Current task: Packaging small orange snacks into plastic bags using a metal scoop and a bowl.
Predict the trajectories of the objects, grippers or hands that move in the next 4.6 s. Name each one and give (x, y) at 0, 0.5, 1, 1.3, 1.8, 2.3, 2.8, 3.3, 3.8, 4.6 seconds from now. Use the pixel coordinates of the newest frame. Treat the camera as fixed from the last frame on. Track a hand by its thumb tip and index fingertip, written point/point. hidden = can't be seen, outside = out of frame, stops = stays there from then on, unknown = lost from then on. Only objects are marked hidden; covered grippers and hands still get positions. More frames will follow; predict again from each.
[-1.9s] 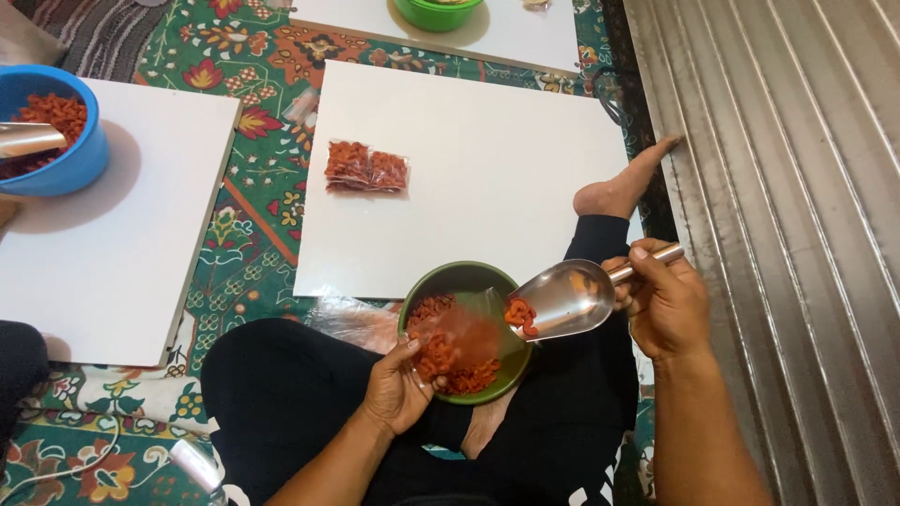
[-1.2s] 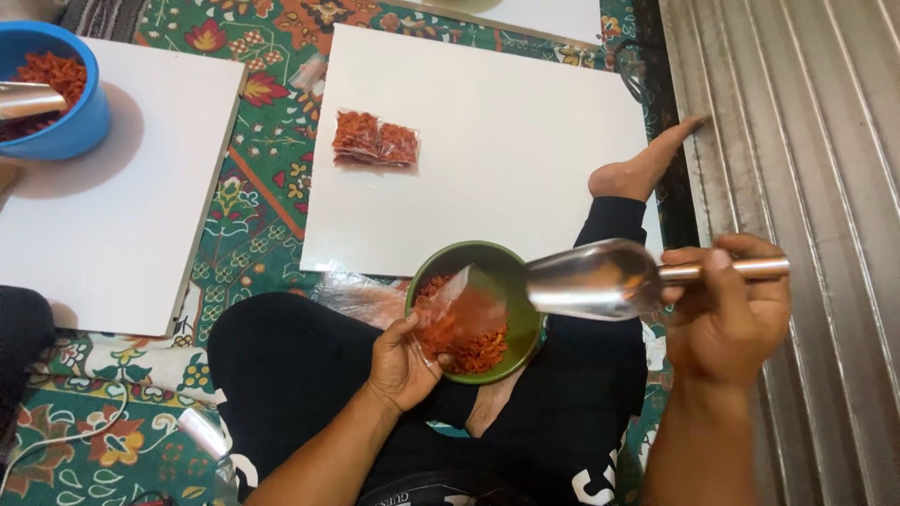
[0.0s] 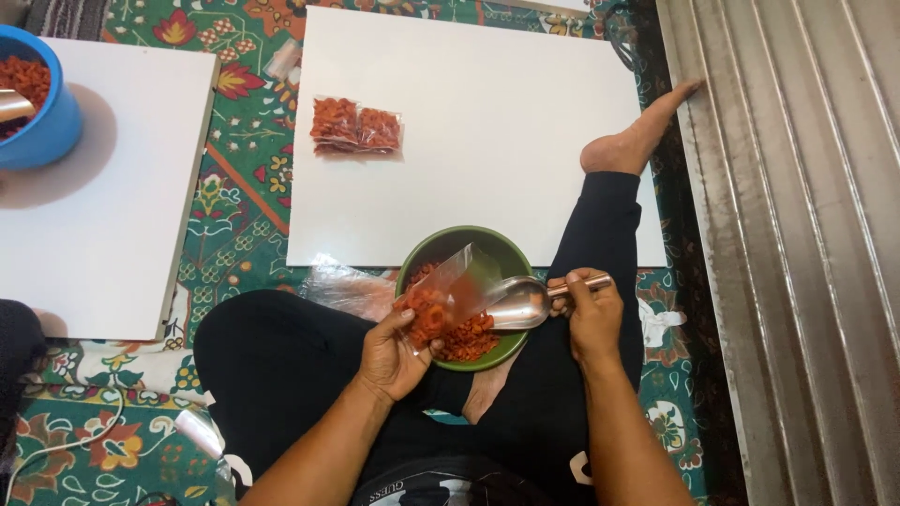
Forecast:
metal scoop: (523, 301) (534, 290) (571, 241) (548, 254) (502, 287) (512, 283) stops
small clear bag of orange snacks: (437, 305) (435, 303) (440, 307) (441, 309) (438, 296) (473, 275) (513, 271) (485, 315) (477, 316) (463, 324)
left hand: (413, 311)/(420, 293) (405, 304)/(412, 295) (411, 309)/(418, 293) (409, 310)/(426, 290) (414, 314)/(429, 281) (445, 291)/(463, 255) (492, 290)/(507, 261) (491, 358)/(493, 329) (486, 368)/(482, 345) (462, 354)/(465, 330)
right hand: (573, 274)/(578, 273) (586, 260)/(588, 261) (652, 189)/(654, 178) (628, 210)/(636, 195) (553, 255)/(553, 249) (551, 265)/(581, 242) (532, 289)/(535, 272) (515, 316)/(504, 306) (486, 328)/(489, 322) (493, 334)/(490, 320)

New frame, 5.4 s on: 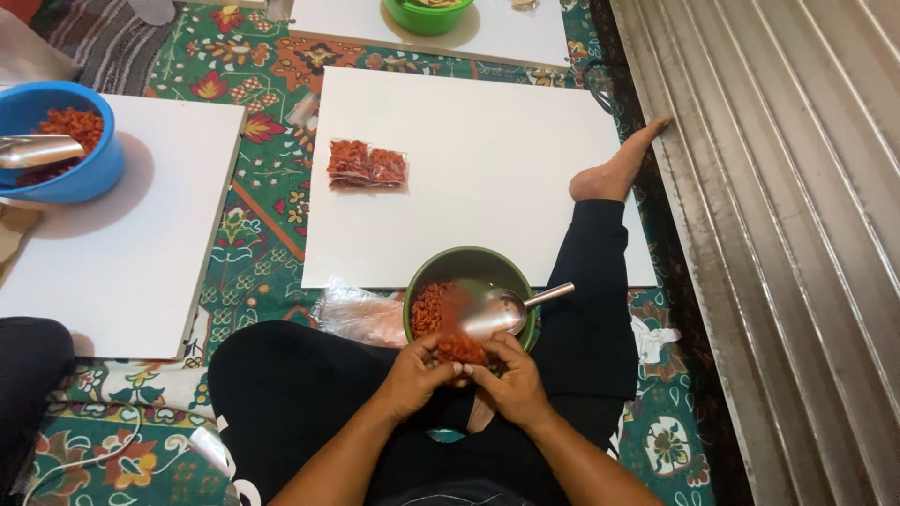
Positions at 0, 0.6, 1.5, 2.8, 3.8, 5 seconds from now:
small clear bag of orange snacks: (461, 337) (459, 340) (463, 359) (465, 361) (469, 358) (461, 340)
left hand: (458, 370)/(466, 348) (457, 363)/(462, 344) (447, 352)/(448, 345) (450, 360)/(457, 358) (454, 360)/(460, 354) (459, 366)/(457, 350)
right hand: (471, 372)/(470, 345) (466, 367)/(470, 351) (477, 355)/(475, 354) (488, 351)/(484, 347) (506, 351)/(500, 325) (465, 363)/(470, 352)

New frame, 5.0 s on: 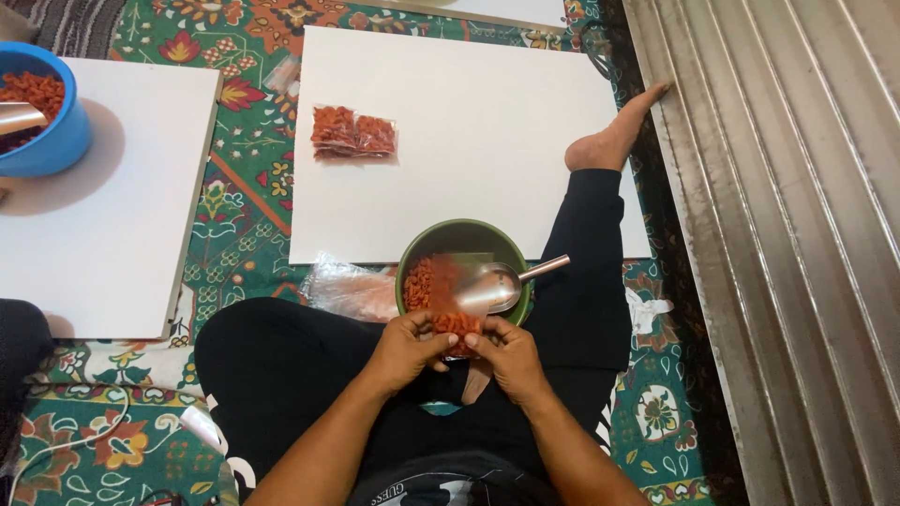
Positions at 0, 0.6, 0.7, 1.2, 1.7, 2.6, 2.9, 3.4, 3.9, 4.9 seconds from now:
small clear bag of orange snacks: (456, 315) (458, 317) (458, 318) (461, 324) (464, 325) (439, 327) (375, 340) (352, 345) (340, 347) (412, 335)
left hand: (454, 341)/(451, 325) (457, 341)/(455, 327) (459, 344)/(456, 328) (458, 340)/(455, 327) (454, 335)/(452, 322) (423, 329)/(423, 330) (349, 354)/(354, 344) (324, 356)/(328, 360) (314, 348)/(323, 361) (379, 327)/(388, 337)
right hand: (460, 339)/(465, 328) (461, 339)/(469, 328) (459, 339)/(468, 331) (474, 325)/(472, 321) (480, 323)/(477, 318) (450, 329)/(449, 337) (393, 349)/(386, 352) (390, 396)/(390, 355) (360, 400)/(353, 335) (432, 375)/(430, 328)

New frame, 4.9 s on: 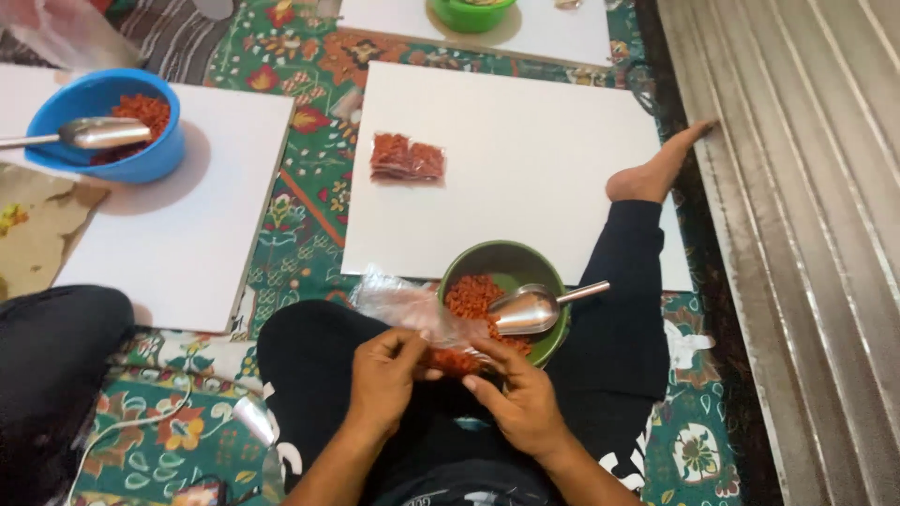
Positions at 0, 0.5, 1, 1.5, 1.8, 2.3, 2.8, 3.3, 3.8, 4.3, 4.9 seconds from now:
small clear bag of orange snacks: (454, 349) (615, 357) (642, 390) (630, 400) (627, 408) (601, 397) (571, 370) (557, 351) (539, 340) (526, 297) (505, 216)
left hand: (424, 338)/(432, 348) (576, 346)/(575, 368) (610, 398)/(606, 349) (602, 420)/(619, 384) (599, 420)/(619, 392) (579, 412)/(593, 392) (553, 392)/(563, 377) (545, 367)/(549, 353) (534, 345)/(537, 337) (505, 291)/(514, 283) (483, 230)/(485, 213)
right hand: (472, 388)/(472, 342) (607, 405)/(623, 368) (626, 434)/(647, 399) (616, 438)/(642, 403) (616, 435)/(643, 405) (600, 420)/(622, 387) (647, 359)/(605, 336) (562, 360)/(562, 341) (573, 340)/(546, 338) (530, 305)/(533, 295) (502, 228)/(516, 204)

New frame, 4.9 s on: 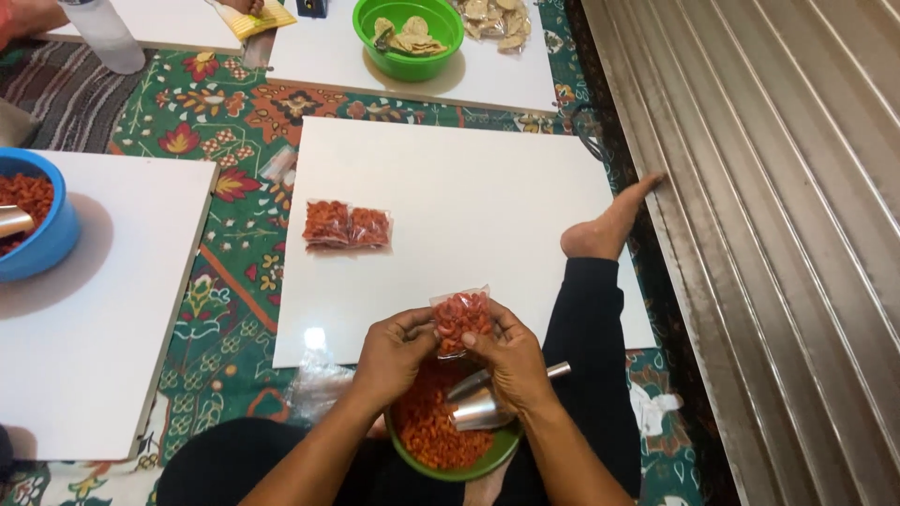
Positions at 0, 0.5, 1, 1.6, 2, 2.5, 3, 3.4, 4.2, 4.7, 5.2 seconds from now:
small clear bag of orange snacks: (461, 322) (435, 284) (421, 260) (402, 226) (373, 210) (373, 211) (364, 208) stops
stack of empty clear plastic bags: (323, 391) (323, 391) (323, 391) (323, 391) (323, 391) (323, 391) (323, 391) (323, 391) (323, 391) (323, 391) (304, 376)
left hand: (438, 338)/(441, 313) (411, 298)/(413, 277) (412, 272)/(418, 262) (371, 244)/(370, 242) (344, 244)/(330, 220) (344, 245)/(326, 221) (337, 246)/(324, 221) (334, 250)/(328, 223) (335, 249)/(328, 230) (330, 287)/(328, 270) (370, 377)/(377, 360)
right hand: (460, 337)/(474, 301) (434, 298)/(439, 270) (421, 276)/(425, 256) (411, 229)/(415, 236) (376, 210)/(386, 214) (375, 214)/(390, 213) (365, 207)/(376, 181) (353, 230)/(352, 197) (383, 242)/(393, 179) (599, 388)/(625, 361) (568, 387)/(596, 364)

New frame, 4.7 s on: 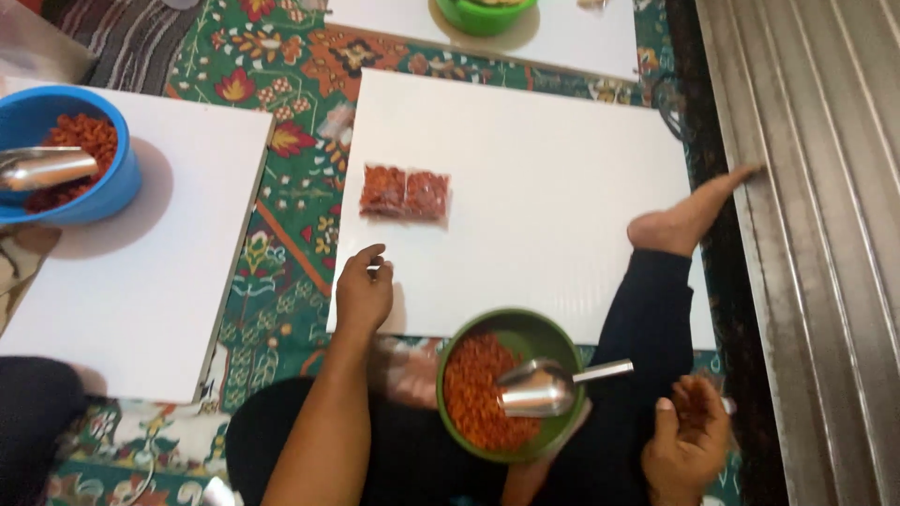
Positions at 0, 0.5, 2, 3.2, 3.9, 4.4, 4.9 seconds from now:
metal scoop: (543, 388) (543, 388) (588, 370) (607, 366) (626, 360) (727, 316) (693, 323)
dark green bowl of orange snacks: (510, 384) (510, 384) (537, 333) (569, 326) (587, 319) (664, 281) (637, 288)
stack of empty clear plastic bags: (404, 371) (361, 365) (412, 348) (241, 341) (273, 341) (255, 357) (255, 357)
left hand: (385, 269)/(382, 250) (417, 363)/(424, 344) (380, 341)/(377, 333) (217, 321)/(220, 311) (291, 315)/(283, 271) (548, 376)/(541, 324) (518, 397)/(476, 394)
right hand: (665, 405)/(698, 382) (630, 400)/(665, 380) (601, 405)/(597, 391) (611, 403)/(611, 396) (636, 402)/(636, 390) (753, 360)/(741, 347) (716, 372)/(705, 360)

